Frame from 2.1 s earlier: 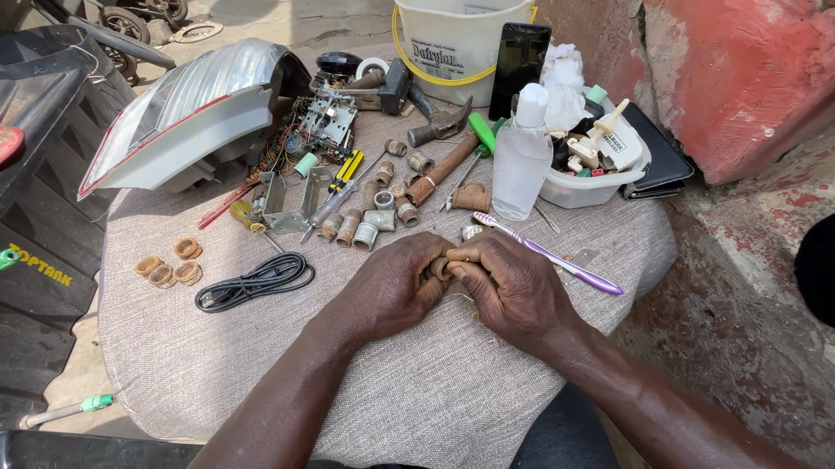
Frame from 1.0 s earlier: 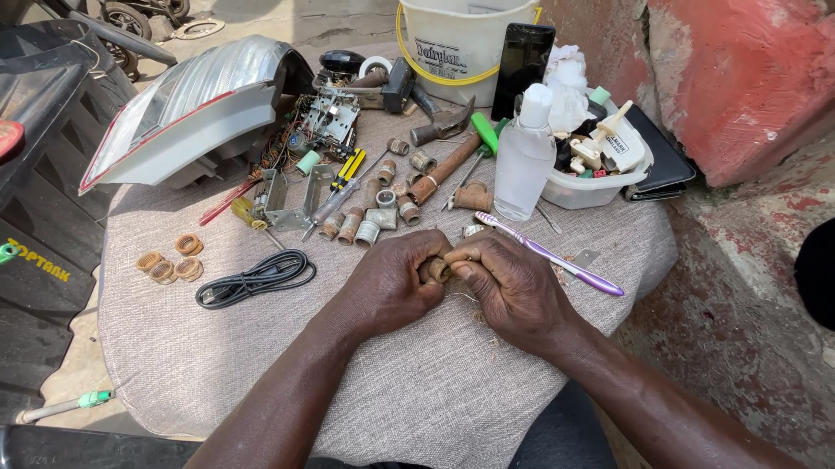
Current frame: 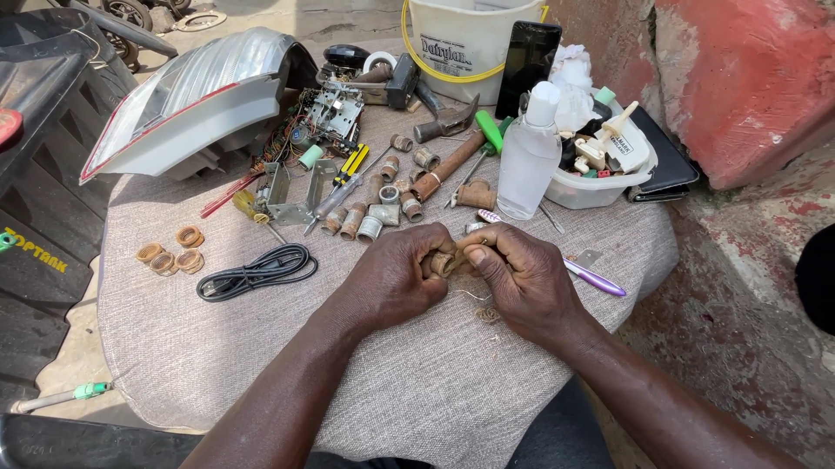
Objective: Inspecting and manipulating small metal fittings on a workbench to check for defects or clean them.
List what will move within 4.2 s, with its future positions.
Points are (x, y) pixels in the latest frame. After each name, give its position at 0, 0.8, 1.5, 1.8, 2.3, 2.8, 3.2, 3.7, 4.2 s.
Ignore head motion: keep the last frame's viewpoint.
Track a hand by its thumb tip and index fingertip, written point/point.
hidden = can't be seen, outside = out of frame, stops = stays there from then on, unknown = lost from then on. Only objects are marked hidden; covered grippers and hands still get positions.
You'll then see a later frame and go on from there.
thin brownish metal scraping tool: (461, 258) (464, 254) (493, 234) (492, 235) (493, 243) (488, 245) (463, 254) hidden hidden
left hand: (436, 276)/(446, 267) (436, 273)/(454, 264) (419, 259)/(454, 247) (449, 269)/(462, 245) (444, 293)/(444, 266) (442, 279)/(454, 250) (439, 282)/(450, 256) (442, 283)/(443, 265) (439, 282)/(442, 265)
right hand: (476, 244)/(462, 249) (488, 234)/(471, 237) (511, 217)/(499, 215) (512, 218)/(500, 215) (512, 221)/(497, 221) (504, 222)/(490, 222) (475, 237)/(467, 233) (457, 256)/(450, 257) (463, 249)/(454, 255)

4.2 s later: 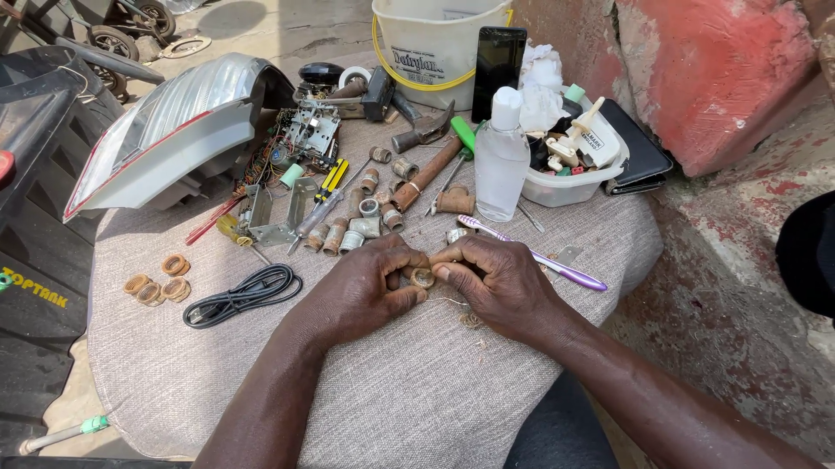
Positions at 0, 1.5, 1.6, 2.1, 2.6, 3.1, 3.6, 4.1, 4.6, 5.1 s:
left hand: (422, 291)/(424, 274) (421, 295)/(421, 277) (422, 294)/(424, 276) (430, 292)/(420, 282) (427, 294)/(416, 284) (428, 297)/(416, 286) (431, 293)/(412, 282) (436, 294)/(413, 285) (440, 300)/(419, 281) (430, 294)/(419, 284)
right hand: (440, 257)/(432, 263) (449, 243)/(438, 246) (445, 249)/(433, 253) (435, 265)/(425, 267) (431, 269)/(426, 273) (438, 254)/(431, 262) (422, 268)/(412, 268) (429, 263)/(422, 268) (435, 273)/(423, 264) (430, 287)/(419, 269)

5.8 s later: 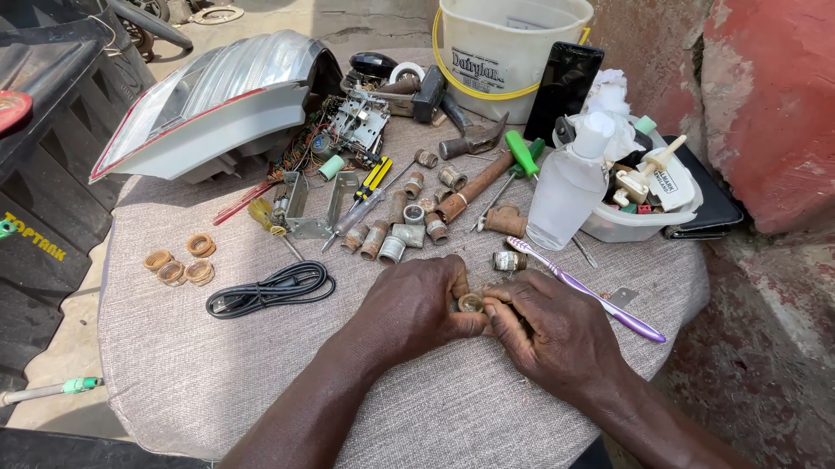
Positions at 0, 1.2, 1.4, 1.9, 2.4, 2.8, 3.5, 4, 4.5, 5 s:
right hand: (488, 306)/(482, 292) (505, 322)/(488, 310) (502, 320)/(489, 305) (519, 324)/(485, 307) (503, 313)/(498, 322) (481, 275)/(489, 298) (507, 275)/(508, 297) (504, 277)/(512, 302) (504, 277)/(510, 302) (505, 281)/(529, 306)

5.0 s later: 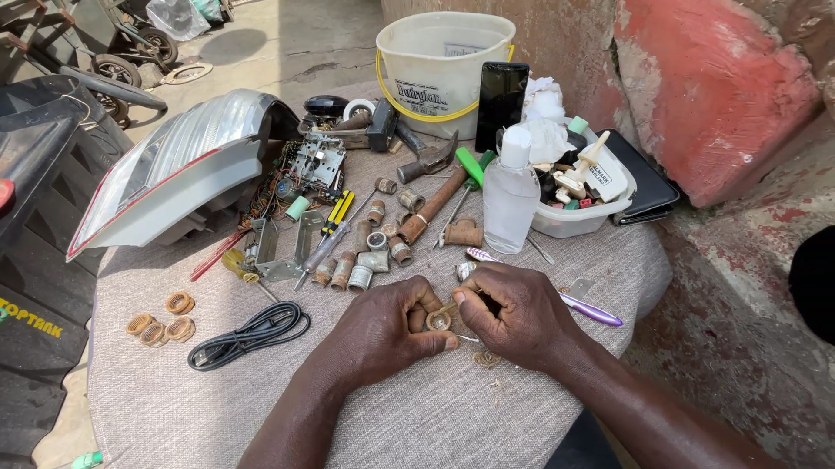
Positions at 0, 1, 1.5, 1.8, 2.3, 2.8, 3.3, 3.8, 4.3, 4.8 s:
small rusty threaded pipe fitting: (438, 320) (438, 320) (437, 322) (436, 319) (422, 303) (422, 303) (423, 301) (428, 307) stops
left hand: (453, 345)/(431, 325) (453, 344)/(433, 325) (455, 347)/(426, 324) (453, 341)/(427, 322) (431, 323)/(429, 296) (432, 319)/(422, 297) (435, 317)/(428, 296) (429, 310)/(445, 286) (427, 317)/(437, 301) (431, 308)/(439, 304)
right hand: (462, 291)/(488, 311) (463, 290)/(489, 309) (460, 293)/(489, 309) (459, 291)/(482, 309) (454, 293)/(461, 297) (456, 288)/(462, 296) (456, 285)/(460, 293) (445, 298)/(448, 294) (444, 298)/(439, 297) (448, 290)/(457, 299)

